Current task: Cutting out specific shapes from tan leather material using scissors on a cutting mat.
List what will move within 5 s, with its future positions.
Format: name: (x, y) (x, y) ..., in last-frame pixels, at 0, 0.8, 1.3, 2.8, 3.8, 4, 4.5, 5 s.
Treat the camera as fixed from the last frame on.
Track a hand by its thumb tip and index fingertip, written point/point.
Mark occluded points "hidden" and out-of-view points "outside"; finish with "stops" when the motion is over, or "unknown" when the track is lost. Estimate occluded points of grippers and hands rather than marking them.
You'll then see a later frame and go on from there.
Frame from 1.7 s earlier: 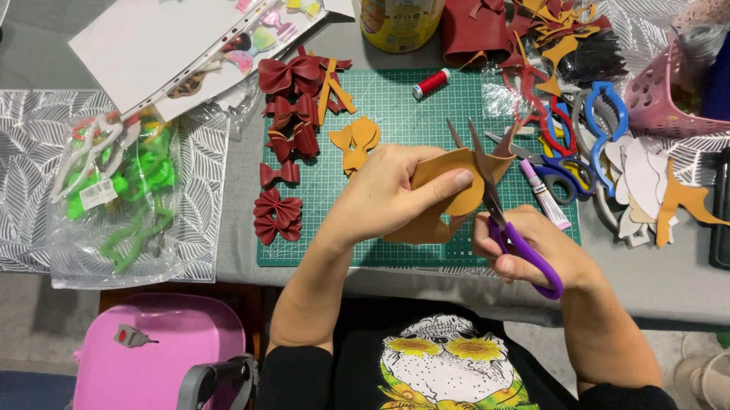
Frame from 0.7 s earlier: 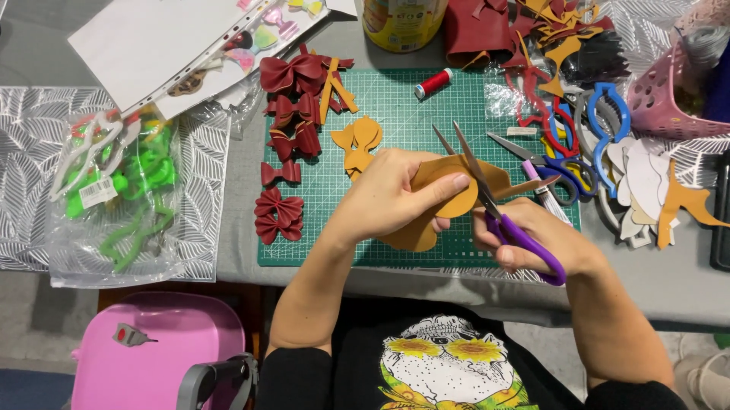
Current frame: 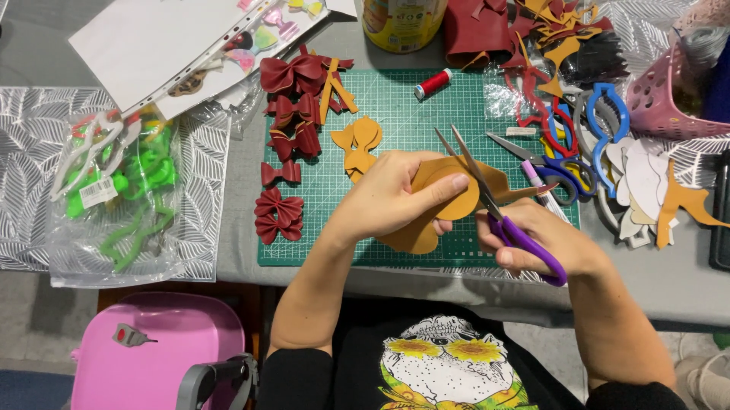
purple-handled scissors: (494, 210) (486, 212) (485, 218) (516, 194) (509, 202) stops
tan leather sheet with dark red reverse: (447, 198) (460, 215) (459, 213) (442, 156) (463, 122) (464, 123) (467, 122) (459, 120)
left hand: (467, 182)/(465, 196) (468, 177)/(465, 201) (468, 176)/(472, 195) (430, 173)/(455, 137) (478, 154)/(464, 172) (472, 156)/(459, 174) (476, 162)/(466, 176) (484, 167)/(476, 181)
right hand: (490, 259)/(504, 258) (456, 250)/(451, 265) (449, 243)/(451, 272) (494, 247)/(496, 249) (503, 264)/(501, 250) (497, 261)/(500, 246) (497, 258)/(510, 248) (494, 260)/(501, 253)

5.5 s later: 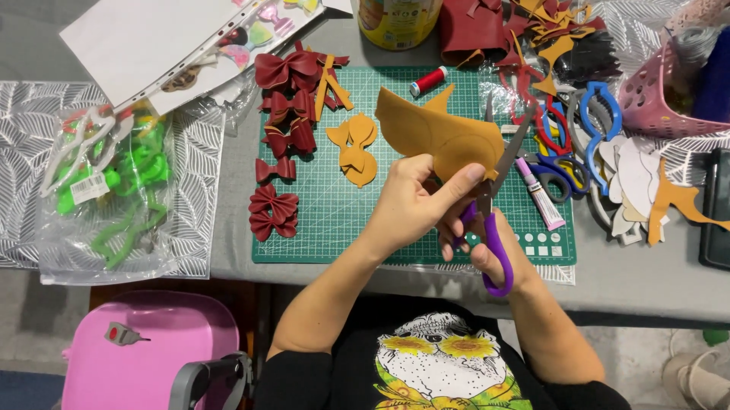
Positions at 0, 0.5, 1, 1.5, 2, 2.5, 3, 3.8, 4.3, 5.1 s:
tan leather sheet with dark red reverse: (443, 134) (445, 135) (447, 132) (445, 131) (446, 129) (447, 134) (451, 130) (462, 127) (475, 123) (483, 134)
left hand: (485, 173)/(470, 203) (489, 174)/(481, 197) (482, 164)/(468, 202) (477, 163)/(467, 192) (488, 170)/(473, 203) (475, 165)/(460, 200) (475, 171)/(457, 201) (476, 171)/(460, 200) (474, 170)/(470, 189) (473, 177)/(472, 187)
right hand: (477, 257)/(450, 239) (469, 251)/(458, 245) (473, 256)/(454, 238) (467, 255)/(467, 252) (469, 257)/(457, 240) (465, 262)/(467, 256) (473, 263)/(462, 250) (471, 265)/(461, 249) (467, 260)/(471, 255) (469, 260)/(478, 257)

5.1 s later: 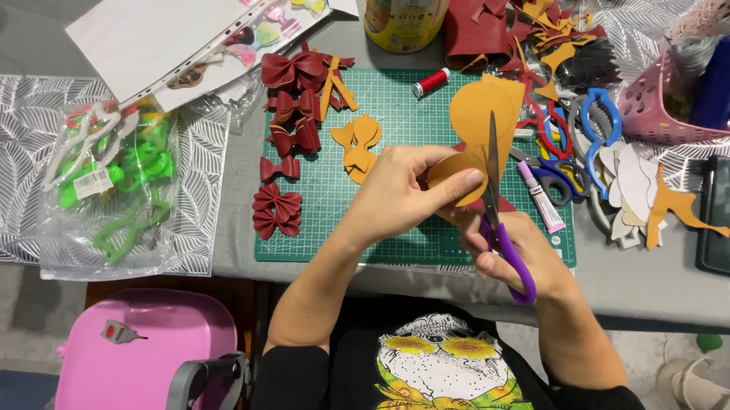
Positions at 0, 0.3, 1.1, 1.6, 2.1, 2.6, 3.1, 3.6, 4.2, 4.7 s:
purple-handled scissors: (493, 212) (491, 212) (492, 215) (490, 214) (495, 219) (495, 223) (499, 216) (497, 238) stops
tan leather sheet with dark red reverse: (488, 134) (494, 142) (499, 152) (504, 160) (508, 164) (510, 169) (506, 153) (483, 143) stops
left hand: (477, 177)/(476, 187) (478, 170)/(479, 177) (475, 179)/(475, 179) (475, 184)/(476, 183) (474, 191)/(475, 190) (469, 194)/(470, 193) (475, 176)/(482, 176) (476, 186)/(477, 193) (478, 190)/(476, 203) (480, 159)/(479, 163)
right hand: (471, 259)/(479, 257) (475, 266)/(474, 256) (477, 268)/(484, 262) (473, 271)/(480, 261) (477, 273)/(495, 267) (478, 275)/(501, 271) (480, 262)/(490, 265) (463, 257)/(471, 256) (458, 254)/(466, 255) (454, 255)/(463, 255)

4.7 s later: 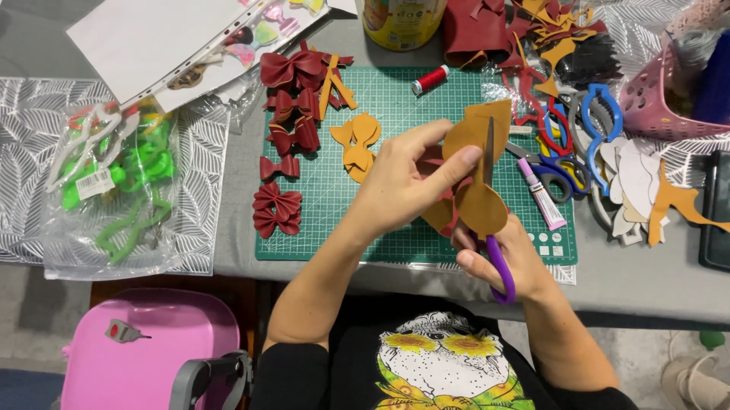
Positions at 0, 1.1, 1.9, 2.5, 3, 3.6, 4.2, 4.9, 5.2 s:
purple-handled scissors: (493, 239) (484, 206) (483, 208) (483, 211) (493, 192) (492, 202) (494, 210) stops
tan leather sheet with dark red reverse: (477, 141) (460, 151) (459, 153) (455, 151) (464, 151) (469, 154) (467, 162) (459, 195) (461, 207)
left hand: (477, 157)/(476, 161) (471, 175)/(472, 181) (477, 165)/(474, 182) (470, 156)/(473, 173) (474, 162)/(475, 181) (480, 174)/(476, 192) (478, 182)/(478, 194) (477, 189)/(477, 201) (476, 170)/(476, 184)
right hand: (453, 254)/(462, 253) (453, 251)/(445, 242) (448, 251)/(444, 239) (457, 248)/(454, 249) (456, 248)/(455, 242) (482, 265)/(471, 254) (474, 265)/(476, 271) (478, 263)/(486, 261) (475, 263)/(480, 260)

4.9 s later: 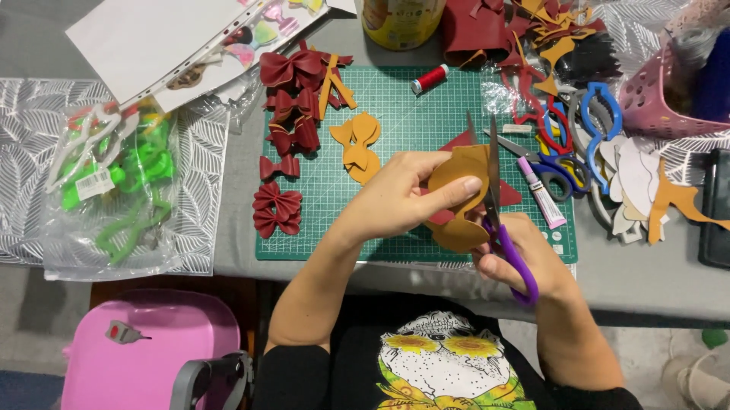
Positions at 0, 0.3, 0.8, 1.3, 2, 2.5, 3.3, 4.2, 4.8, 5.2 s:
purple-handled scissors: (494, 214) (492, 211) (491, 209) (493, 211) (496, 212) (494, 212) (498, 217) (481, 220) (480, 224) (485, 214)
tan leather bow-shaped cutout: (462, 203) (457, 194) (458, 195) (452, 195) (448, 203) (446, 206) (446, 205) (462, 209) (467, 212) (459, 207)
left hand: (476, 187)/(476, 199) (475, 169)/(475, 183) (475, 176)/(467, 199) (476, 171)/(478, 184) (475, 183)/(475, 188) (474, 189)/(473, 194) (471, 194)/(469, 199) (471, 169)/(479, 176) (478, 176)/(486, 178) (472, 168)/(478, 169)
right hand: (478, 262)/(485, 259) (475, 262)/(479, 258) (473, 264)/(475, 256) (472, 263)/(481, 258) (481, 268)/(491, 262) (484, 275)/(485, 258) (482, 271)/(501, 263) (444, 246)/(448, 270) (444, 243)/(434, 242) (456, 256)/(458, 249)

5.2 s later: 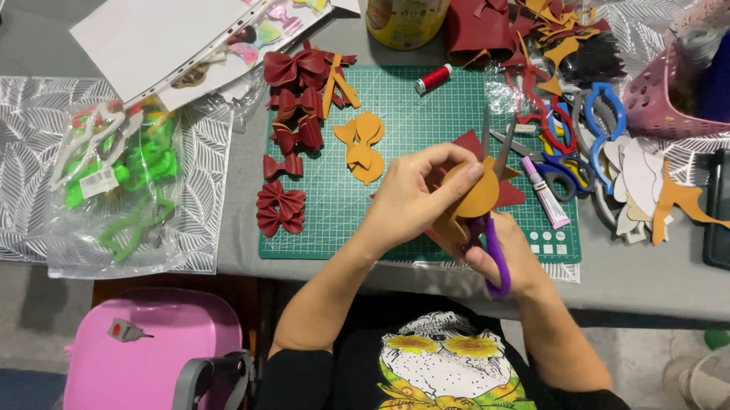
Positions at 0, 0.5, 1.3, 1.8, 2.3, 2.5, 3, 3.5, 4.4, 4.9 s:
purple-handled scissors: (488, 214) (499, 210) (498, 205) (548, 206) (571, 222) (537, 212) (562, 194) (566, 193) (565, 203) (480, 218)
tan leather sheet with dark red reverse: (449, 182) (449, 182) (449, 182) (449, 182) (454, 155) (448, 151) (469, 158) (481, 153) (472, 125) (466, 116)
tan leather bow-shaped cutout: (468, 207) (450, 209) (446, 198) (387, 129) (375, 126) stops
left hand: (477, 169)/(482, 169) (471, 177)/(479, 175) (464, 178)/(468, 176) (417, 155)/(410, 122) (428, 178)/(429, 170) (433, 162)/(426, 151) (420, 180)/(412, 145) (362, 209)/(420, 151) (483, 168)/(469, 158) (478, 156)/(473, 176)
right hand: (459, 256)/(461, 249) (490, 263)/(502, 256) (491, 260)/(490, 250) (531, 246)/(526, 241) (539, 258)/(524, 250) (520, 247)/(500, 245) (538, 222)/(519, 170) (526, 233)/(526, 163) (535, 224)/(515, 185) (451, 263)/(450, 248)

